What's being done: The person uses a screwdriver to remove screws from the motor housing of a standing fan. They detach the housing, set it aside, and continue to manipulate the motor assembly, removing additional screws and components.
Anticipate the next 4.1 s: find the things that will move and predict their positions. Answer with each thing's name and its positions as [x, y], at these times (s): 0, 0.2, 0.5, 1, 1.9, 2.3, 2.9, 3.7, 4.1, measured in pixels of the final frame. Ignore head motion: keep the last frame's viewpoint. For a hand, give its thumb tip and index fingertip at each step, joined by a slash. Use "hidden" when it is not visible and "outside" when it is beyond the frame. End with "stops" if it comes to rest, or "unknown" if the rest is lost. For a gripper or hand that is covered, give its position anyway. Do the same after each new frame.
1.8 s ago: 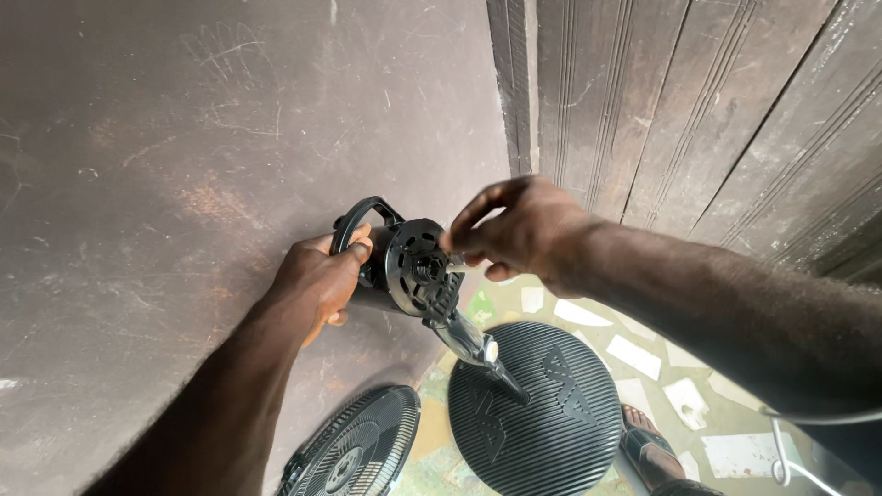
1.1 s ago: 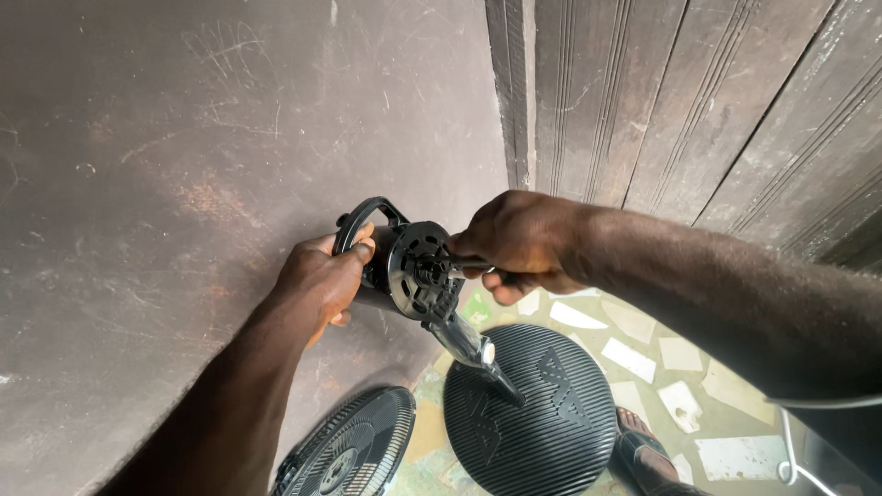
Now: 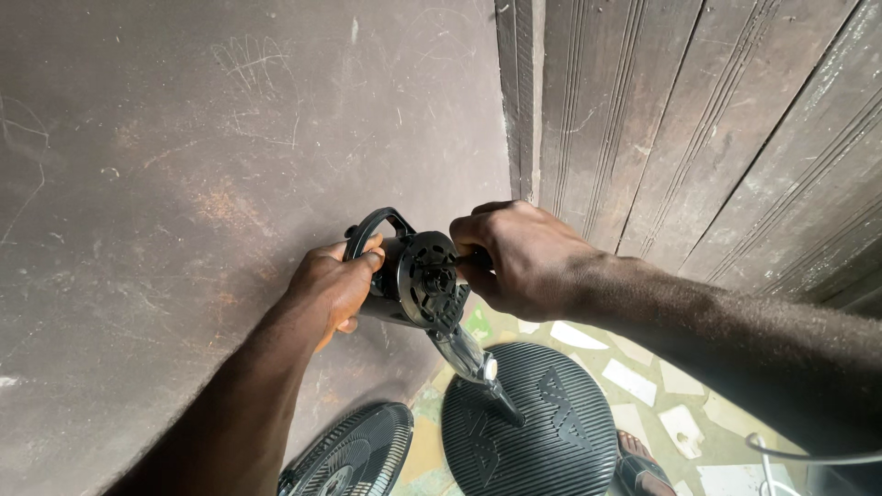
black-handled screwdriver: [474, 258] [484, 243] [472, 262] [470, 262] [468, 262] [467, 265] [470, 247] [465, 244] [469, 239]
right hand: [457, 269]/[467, 271] [466, 258]/[474, 255] [468, 256]/[489, 273] [474, 243]/[488, 277] [470, 238]/[494, 277] [469, 238]/[490, 279] [449, 250]/[461, 249] [462, 235]/[474, 244] [470, 233]/[480, 227]

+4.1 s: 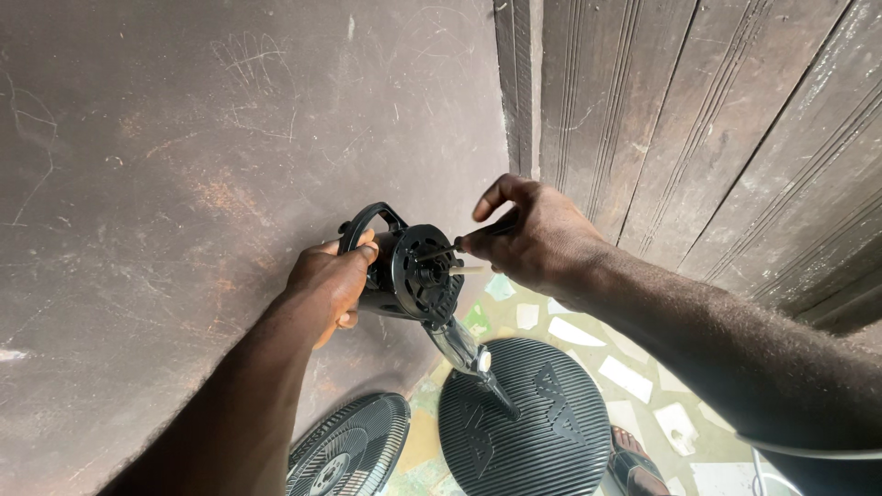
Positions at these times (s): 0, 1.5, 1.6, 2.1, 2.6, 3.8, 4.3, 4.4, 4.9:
black-handled screwdriver: [469, 241] [469, 246] [471, 246] [474, 237] [497, 231] [331, 287] [412, 284] [418, 285] [462, 288]
black standing fan motor head: [405, 269] [408, 266] [410, 266] [410, 266] [408, 266] [401, 269] [460, 266] [466, 263] [507, 257]
left hand: [369, 249]/[378, 243] [370, 246]/[376, 242] [369, 248]/[374, 240] [371, 247]/[375, 238] [373, 243]/[369, 247] [309, 241]/[339, 250] [416, 217]/[434, 247] [423, 213]/[443, 249] [470, 213]/[481, 246]
right hand: [470, 235]/[480, 230] [483, 231]/[501, 260] [486, 236]/[503, 265] [471, 240]/[473, 233] [514, 219]/[513, 231] [545, 229]/[510, 237] [569, 223]/[540, 226] [569, 248]/[541, 241] [600, 243]/[570, 234]

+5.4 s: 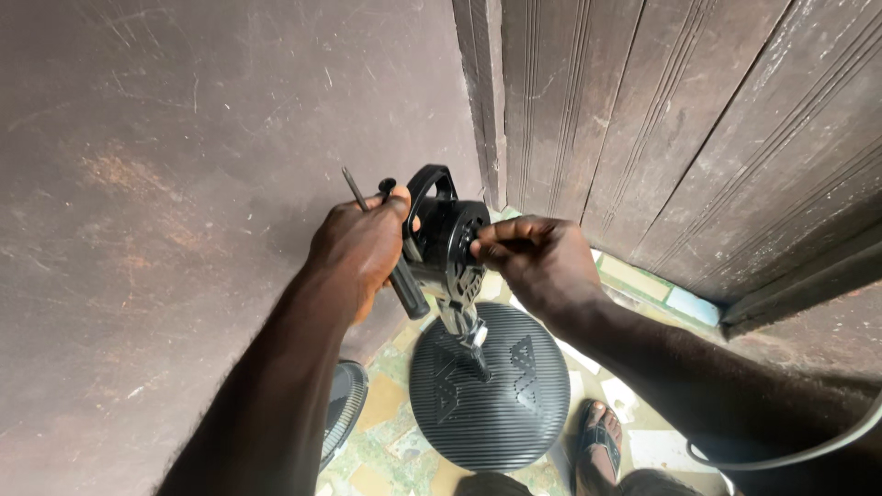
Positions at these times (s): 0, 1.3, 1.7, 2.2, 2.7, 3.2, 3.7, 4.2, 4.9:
black-handled screwdriver: [397, 267] [389, 284] [385, 279] [387, 279] [386, 281] [386, 284] [390, 289] [392, 284] [508, 270]
black standing fan motor head: [444, 236] [430, 249] [429, 246] [428, 246] [426, 246] [429, 246] [428, 247] [432, 250] [404, 243]
left hand: [403, 192]/[416, 232] [391, 211]/[407, 247] [387, 208]/[403, 251] [387, 210]/[404, 249] [388, 208]/[403, 250] [389, 208]/[403, 251] [391, 209]/[405, 253] [375, 205]/[372, 242] [426, 259]/[453, 289]
right hand: [478, 250]/[478, 245] [458, 270]/[469, 252] [461, 263]/[469, 254] [457, 266]/[464, 267] [450, 262]/[466, 240] [457, 268]/[468, 257] [454, 266]/[479, 250] [469, 246]/[477, 243] [530, 269]/[527, 283]

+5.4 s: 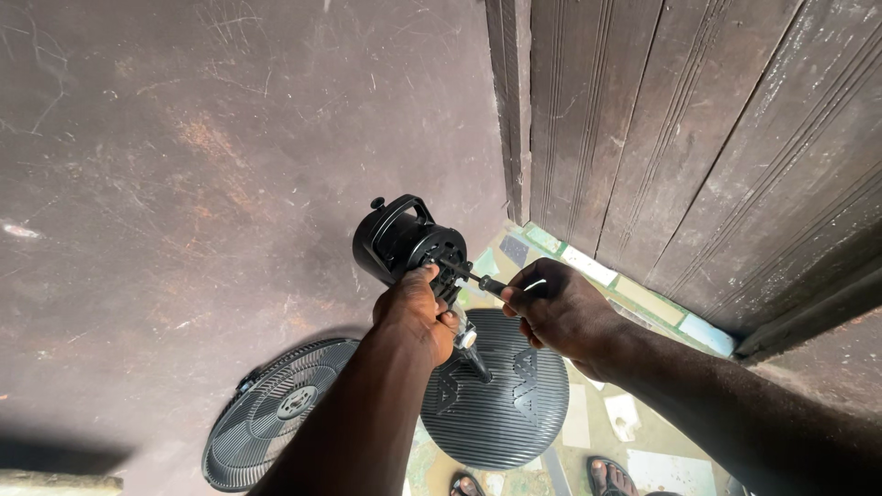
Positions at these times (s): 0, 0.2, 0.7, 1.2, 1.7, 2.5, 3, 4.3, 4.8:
black-handled screwdriver: [492, 285] [491, 284] [494, 283] [496, 281] [492, 279] [483, 259] [479, 263] [482, 265] [485, 270]
left hand: [430, 265]/[433, 277] [429, 262]/[434, 273] [428, 272]/[436, 261] [433, 273]/[439, 259] [436, 273]/[440, 256] [436, 270]/[437, 256] [436, 267]/[439, 256] [425, 261]/[425, 258] [419, 245]/[433, 274]
right hand: [504, 289]/[508, 302] [503, 289]/[509, 299] [507, 289]/[510, 296] [510, 288]/[512, 293] [500, 285]/[504, 290] [478, 260]/[492, 250] [489, 272]/[501, 269] [480, 284]/[486, 279] [487, 290]/[484, 274]

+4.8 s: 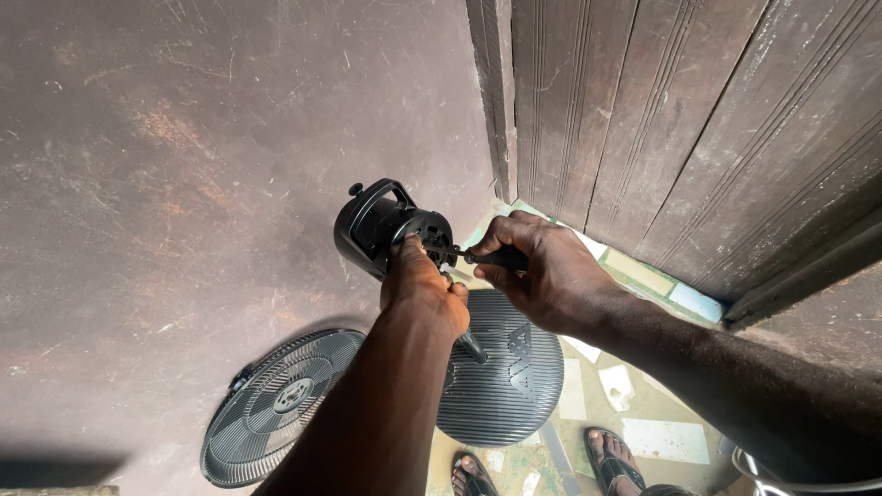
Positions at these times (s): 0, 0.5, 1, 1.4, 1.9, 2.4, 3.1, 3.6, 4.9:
black-handled screwdriver: [478, 256] [493, 270] [545, 224] [557, 206] [547, 203] [550, 196] [554, 192] [545, 193] [519, 208]
black standing fan motor head: [391, 231] [394, 233] [368, 231] stops
small metal screws: hidden hidden [467, 266] [472, 253] [468, 251] [469, 234] stops
left hand: [410, 235]/[427, 263] [417, 252]/[425, 265] [457, 226]/[464, 231] [464, 225]/[469, 225] [458, 231]/[474, 214] [426, 200]/[491, 191] [433, 204]/[486, 190] [434, 202]/[495, 188] [433, 201]/[477, 193]
right hand: [481, 276]/[477, 261] [495, 292]/[484, 272] [557, 217]/[546, 224] [525, 226]/[525, 243] [517, 226]/[511, 231] [518, 213]/[518, 230] [525, 209]/[523, 226] [516, 213]/[510, 225] [485, 237]/[476, 227]

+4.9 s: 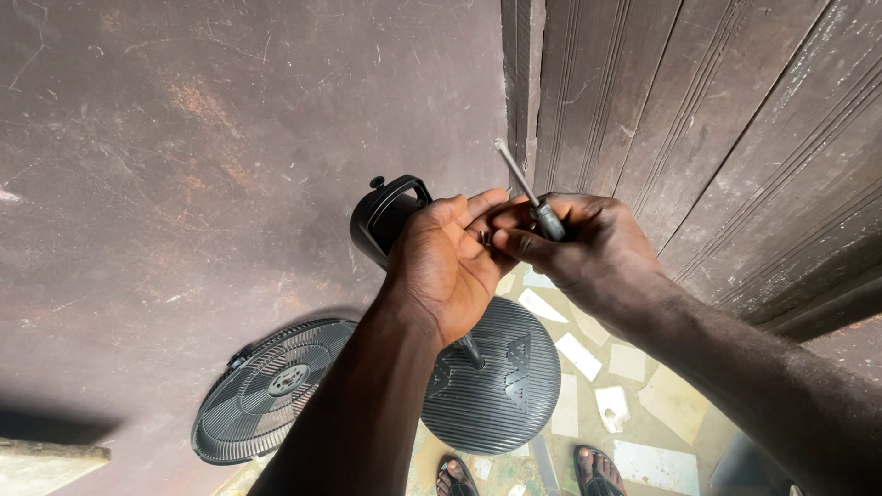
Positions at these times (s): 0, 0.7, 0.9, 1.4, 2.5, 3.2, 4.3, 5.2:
black-handled screwdriver: [544, 216] [531, 227] [487, 249] [388, 298] [386, 197] [375, 194] [381, 201] [384, 201]
black standing fan motor head: [386, 220] [386, 220] [386, 220] [395, 218] [406, 198] [408, 210] [432, 227] [432, 226]
left hand: [458, 201]/[501, 198] [422, 269]/[441, 279] [430, 249]/[455, 288] [366, 201]/[382, 258] [423, 215]/[399, 233] [414, 221]/[393, 234] [417, 233]/[390, 243] [417, 235]/[388, 242]
right hand: [508, 241]/[499, 231] [508, 234]/[523, 263] [464, 283]/[470, 311] [413, 282]/[485, 188] [494, 205]/[449, 227] [524, 200]/[513, 251] [488, 245]/[472, 261] [463, 258]/[462, 278]

